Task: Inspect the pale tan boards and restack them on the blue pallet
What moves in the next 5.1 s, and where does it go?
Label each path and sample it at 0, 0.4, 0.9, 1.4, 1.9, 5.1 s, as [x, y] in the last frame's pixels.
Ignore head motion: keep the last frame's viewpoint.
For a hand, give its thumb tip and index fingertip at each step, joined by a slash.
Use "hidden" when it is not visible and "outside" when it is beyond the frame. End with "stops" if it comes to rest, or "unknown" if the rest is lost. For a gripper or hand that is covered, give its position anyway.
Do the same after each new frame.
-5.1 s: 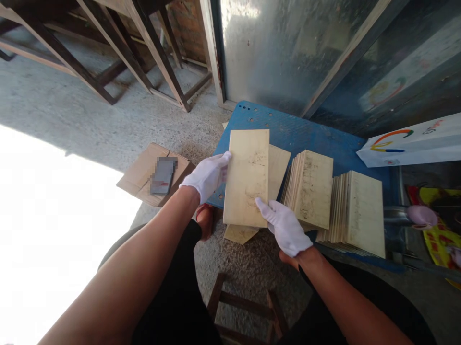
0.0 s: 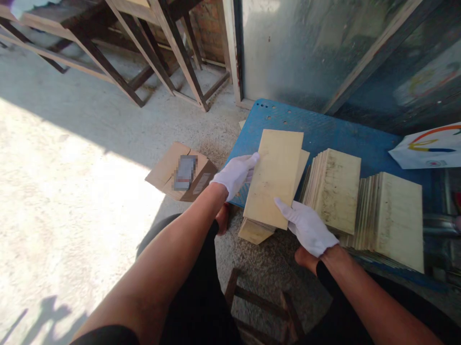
pale tan board: [274, 178] [273, 185] [278, 200] [260, 226] [248, 237] [258, 233]
pale tan board: [303, 165] [303, 165] [303, 165] [303, 165] [303, 165] [289, 190]
right hand: [278, 201]/[271, 199] [281, 198]/[275, 198] [305, 185]/[302, 190] [273, 220]/[275, 221] [255, 238]/[256, 233] [286, 214]/[277, 210]

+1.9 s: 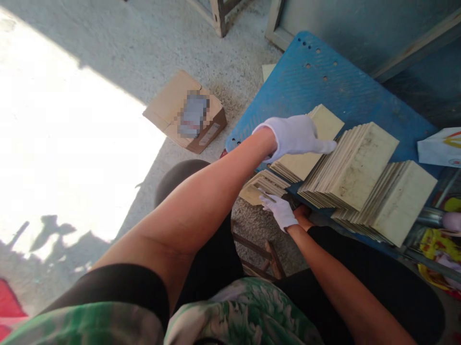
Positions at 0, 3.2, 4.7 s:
pale tan board: [254, 196] [278, 194] hidden
pale tan board: [313, 140] [308, 155] [261, 193]
right hand: [262, 198]/[261, 194] [314, 180]/[299, 176] [273, 199]/[269, 194]

